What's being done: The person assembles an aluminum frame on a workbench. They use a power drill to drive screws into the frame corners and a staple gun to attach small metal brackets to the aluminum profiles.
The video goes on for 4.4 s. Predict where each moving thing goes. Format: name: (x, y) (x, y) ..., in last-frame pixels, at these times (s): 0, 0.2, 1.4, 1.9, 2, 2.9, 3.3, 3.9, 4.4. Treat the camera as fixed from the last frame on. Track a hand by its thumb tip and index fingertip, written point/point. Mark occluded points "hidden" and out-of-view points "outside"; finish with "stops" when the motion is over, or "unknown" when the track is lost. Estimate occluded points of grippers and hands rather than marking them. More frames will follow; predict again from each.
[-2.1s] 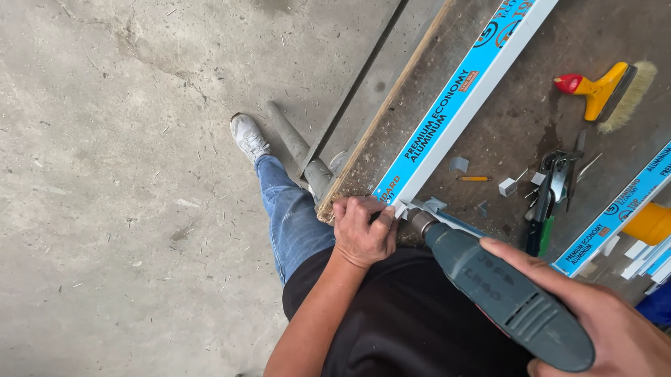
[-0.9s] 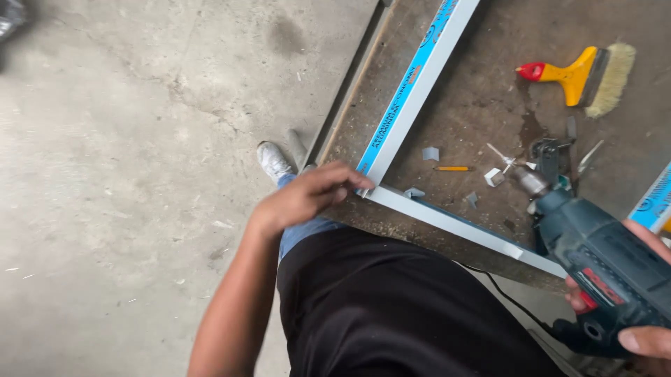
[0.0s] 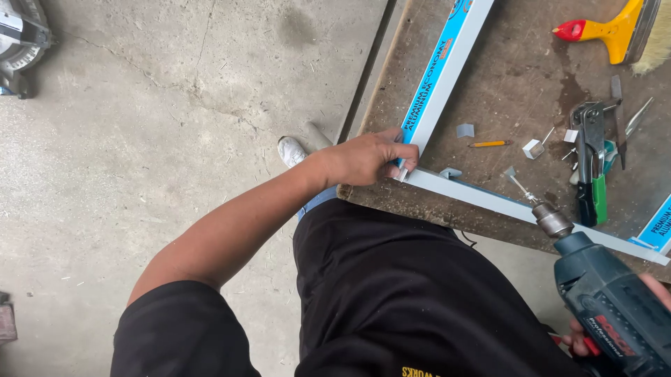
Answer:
teal power drill: (606, 293) (602, 292) (581, 283) (573, 284) (572, 282) (510, 263) (510, 261) (500, 263) (523, 248)
left hand: (395, 174)/(406, 172) (391, 171)/(403, 170) (381, 166)/(401, 171) (383, 169)/(404, 152) (380, 181)/(398, 157) (399, 178)/(391, 166) (399, 177)/(388, 169) (399, 181)/(388, 179) (401, 173)/(394, 175)
right hand: (629, 267)/(573, 318) (633, 267)/(567, 306) (587, 360)/(611, 247) (578, 351)/(580, 247) (580, 356)/(598, 249) (544, 329)/(505, 225) (546, 329)/(504, 222) (531, 329)/(497, 216) (554, 301)/(499, 202)

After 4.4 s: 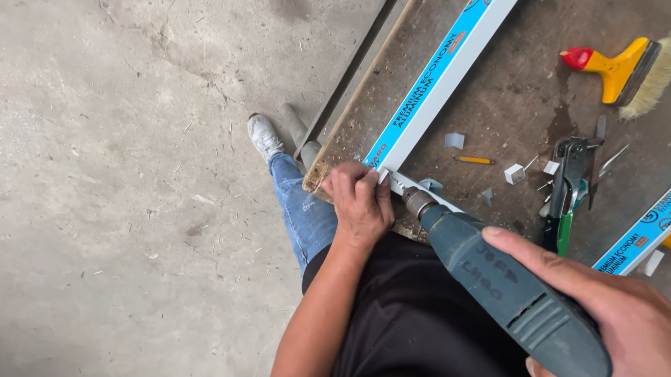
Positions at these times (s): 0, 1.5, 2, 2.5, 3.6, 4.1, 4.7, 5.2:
teal power drill: (508, 288) hidden hidden (505, 232) hidden hidden (613, 308) (547, 179)
left hand: (382, 178)/(374, 178) (385, 184)/(377, 179) (382, 186)/(376, 181) (378, 179)/(377, 180) (383, 180)/(377, 177) (373, 162)/(399, 158) (377, 189)/(407, 153) (360, 191)/(374, 160)

